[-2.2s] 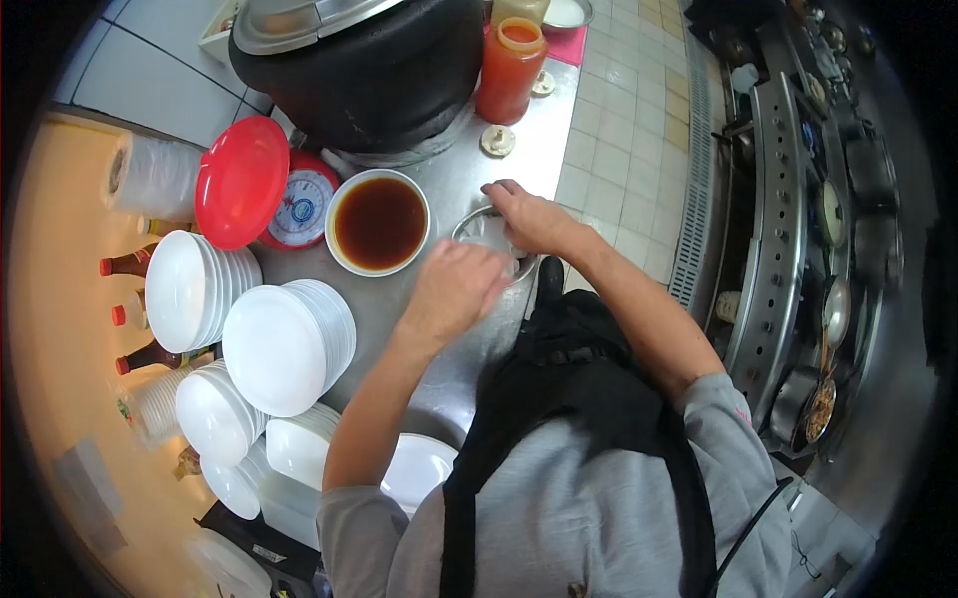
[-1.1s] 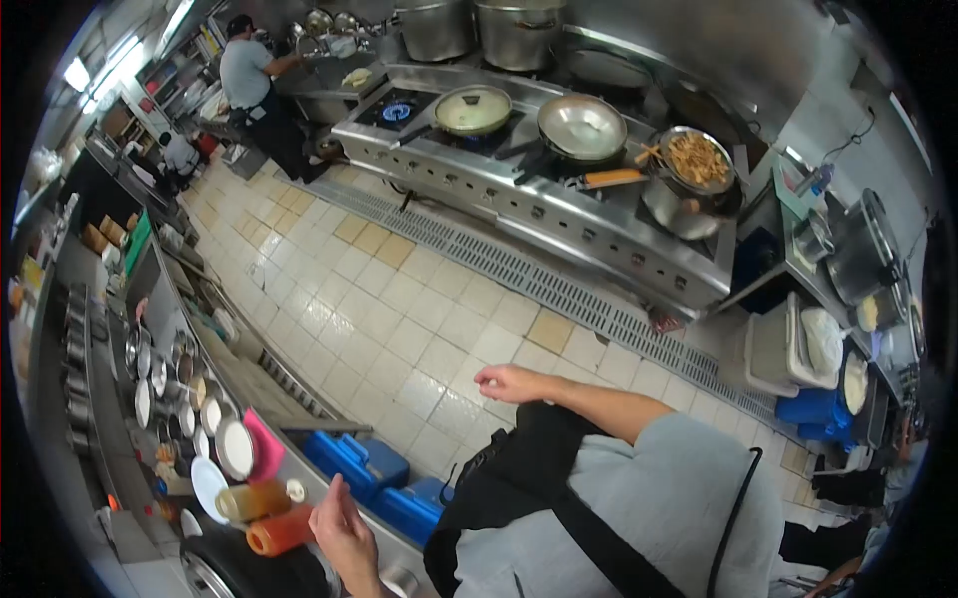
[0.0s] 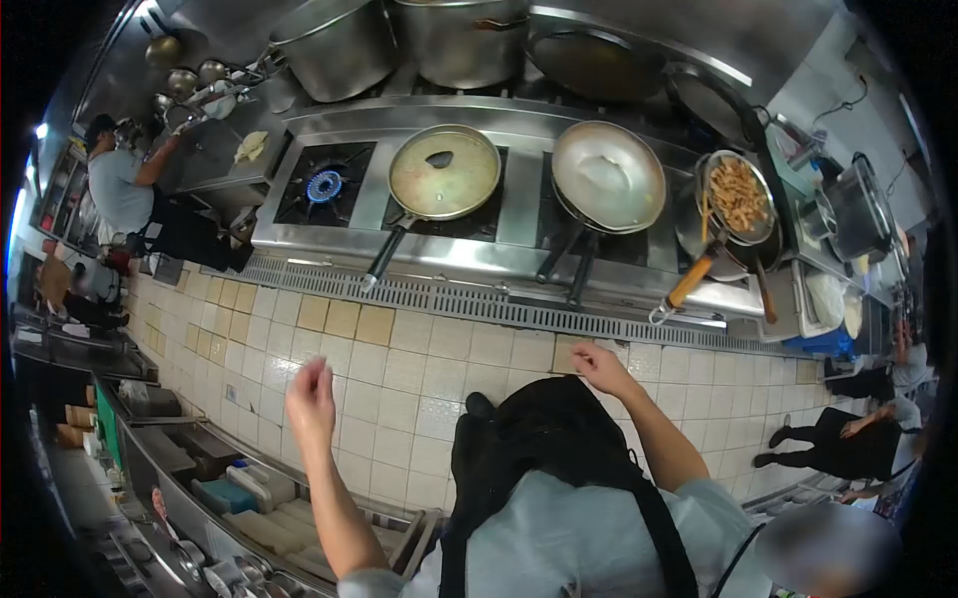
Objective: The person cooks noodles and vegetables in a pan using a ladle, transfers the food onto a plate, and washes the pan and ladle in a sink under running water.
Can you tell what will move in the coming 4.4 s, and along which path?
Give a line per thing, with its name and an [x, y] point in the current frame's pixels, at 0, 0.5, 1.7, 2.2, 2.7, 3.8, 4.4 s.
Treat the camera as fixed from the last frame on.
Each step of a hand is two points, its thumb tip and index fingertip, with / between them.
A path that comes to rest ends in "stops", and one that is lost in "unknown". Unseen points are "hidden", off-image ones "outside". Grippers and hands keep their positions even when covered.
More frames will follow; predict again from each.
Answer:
glass pan lid with black knob: [445, 170] [445, 170] [411, 51] outside hidden hidden outside
left hand: [325, 363]/[323, 361] [420, 177]/[415, 170] [383, 23]/[382, 9] outside unknown
right hand: [574, 358]/[572, 351] [596, 338]/[594, 335] [563, 325]/[567, 326] [561, 367]/[566, 370] unknown

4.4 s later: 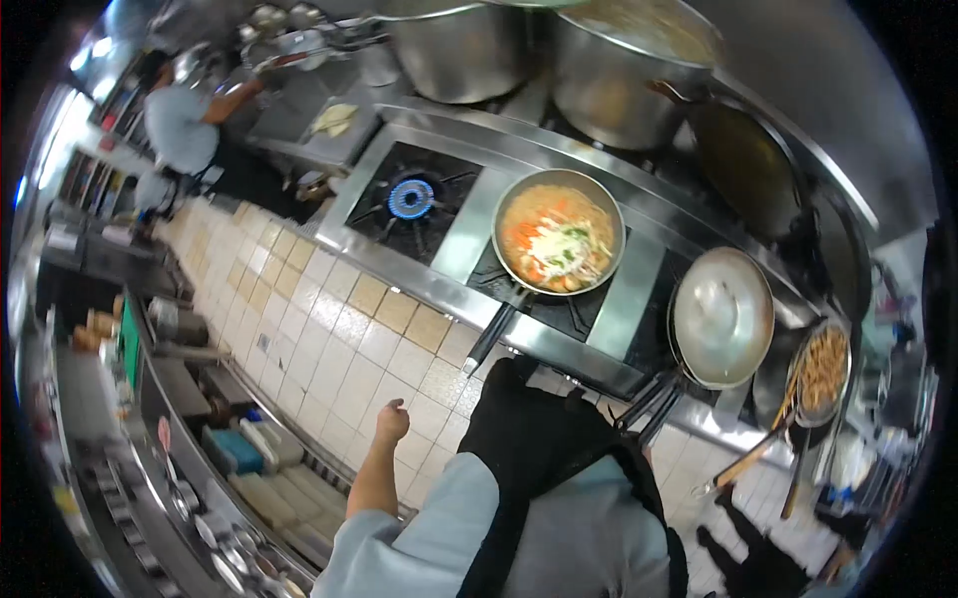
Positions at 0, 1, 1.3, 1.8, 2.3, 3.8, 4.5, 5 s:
long steel ladle with wooden handle: hidden [310, 54] [310, 54] [310, 54] [315, 43] [568, 533] [694, 466] [733, 292]
left hand: [409, 407]/[401, 400] [247, 348]/[256, 351] [197, 208]/[206, 207] [249, 80]/[246, 75] [291, 62]/[286, 57] [404, 396]/[428, 389] [473, 280]/[463, 297] [452, 313]/[454, 283]
right hand: [622, 433]/[623, 437] [476, 404]/[483, 399] [471, 382]/[479, 379] [494, 360]/[497, 358] [432, 363]/[438, 368] [397, 402]/[470, 383] [555, 401]/[606, 393] [672, 312]/[691, 294]

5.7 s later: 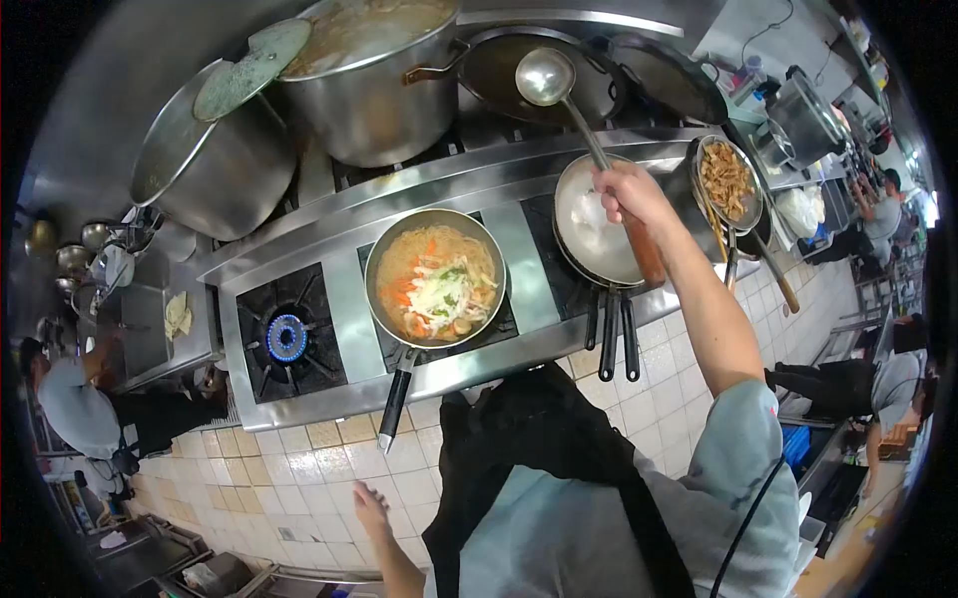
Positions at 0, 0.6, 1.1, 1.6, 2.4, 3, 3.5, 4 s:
long steel ladle with wooden handle: [596, 152] [584, 145] [593, 152] [560, 234] [517, 351] [484, 330] [519, 307] [533, 354]
left hand: [356, 480]/[365, 479] [381, 499]/[390, 501] [392, 461]/[390, 445] outside [586, 591]/[633, 580] [387, 486]/[378, 474] [385, 489]/[379, 480] [125, 539]/[102, 514]
right hand: [599, 177]/[592, 173] [590, 167]/[587, 172] [602, 176]/[582, 170] [596, 282]/[571, 268] [555, 411]/[544, 392] [520, 388]/[508, 372] [537, 357]/[528, 341] [553, 408]/[546, 386]

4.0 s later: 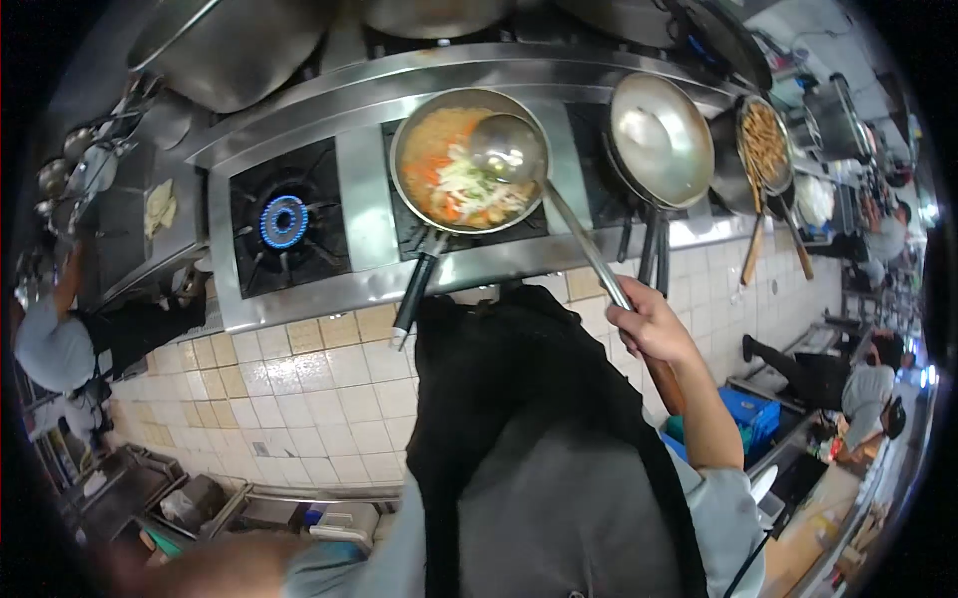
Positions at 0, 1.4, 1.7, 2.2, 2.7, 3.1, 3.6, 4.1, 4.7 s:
long steel ladle with wooden handle: [587, 248] [592, 241] [592, 240] [592, 233] [584, 171] [562, 205] [574, 241] [550, 260] [543, 228]
right hand: [609, 308]/[599, 284] [620, 300]/[608, 280] [617, 301]/[605, 283] [631, 309]/[618, 284] [611, 253]/[613, 209] [607, 267]/[604, 229] [637, 320]/[633, 278] [612, 321]/[603, 282] [592, 286]/[586, 246]

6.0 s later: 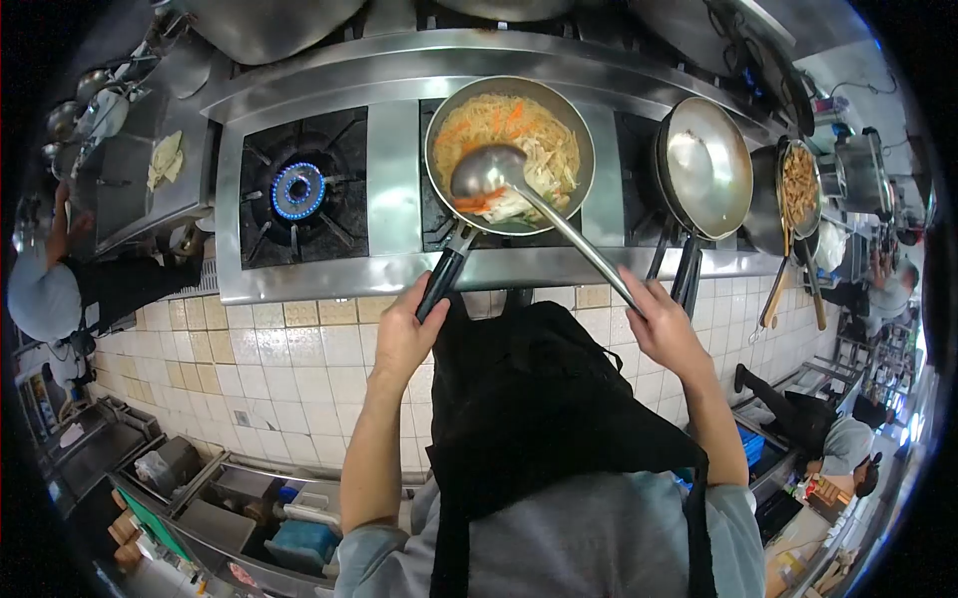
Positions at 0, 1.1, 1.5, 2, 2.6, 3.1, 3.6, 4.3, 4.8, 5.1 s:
black-handled frying pan of noodles and vegetables: [509, 157] [503, 155] [505, 158] [488, 170] [488, 173] [490, 174] [495, 169] [494, 171] stops
long steel ladle with wooden handle: [578, 242] [608, 217] [616, 221] [570, 231] [662, 236] [619, 205] [599, 265] [596, 247] [608, 254] [585, 250]
left hand: [445, 300]/[427, 271] [449, 306]/[431, 272] [450, 311]/[437, 277] [416, 315]/[405, 282] [406, 311]/[400, 277] [405, 311]/[400, 276] [410, 310]/[404, 275] [409, 310]/[401, 277] [407, 308]/[399, 288] [412, 319]/[399, 309]
right hand: [635, 310]/[627, 266] [619, 281]/[627, 243] [623, 296]/[634, 254] [588, 278]/[587, 242] [737, 319]/[727, 273] [691, 272]/[676, 227] [661, 340]/[654, 295] [620, 313]/[623, 269] [646, 343]/[652, 300] [594, 293]/[598, 264]

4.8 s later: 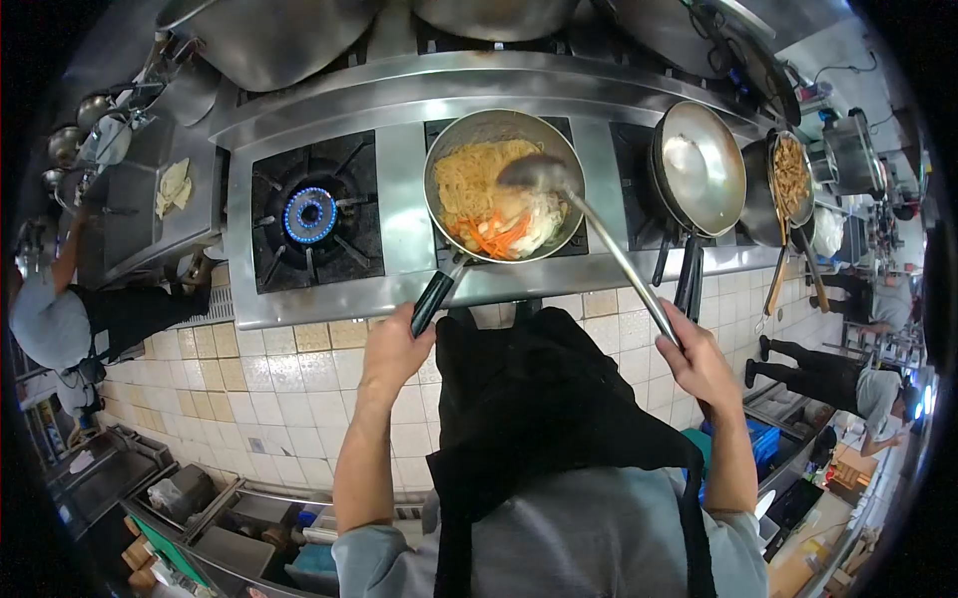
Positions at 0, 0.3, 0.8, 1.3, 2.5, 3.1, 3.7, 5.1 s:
black-handled frying pan of noodles and vegetables: [504, 187] [504, 188] [502, 186] [527, 159] [527, 159] [518, 165] [520, 164] [581, 157]
long steel ladle with wooden handle: [617, 257] [594, 256] [570, 229] [632, 233] [618, 212] [636, 237] [587, 181] [762, 115]
left hand: [428, 322]/[419, 303] [434, 332]/[420, 323] [401, 309]/[395, 302] [434, 246]/[416, 217] [359, 481]/[613, 514] [409, 253]/[398, 224] [408, 247]/[398, 219] [385, 413]/[368, 416]
right hand: [659, 337]/[660, 297] [605, 295]/[607, 268] [597, 280]/[597, 246] [654, 316]/[648, 292] [672, 280]/[670, 248] [719, 292]/[707, 256] [655, 224]/[642, 190] [765, 159]/[749, 141]

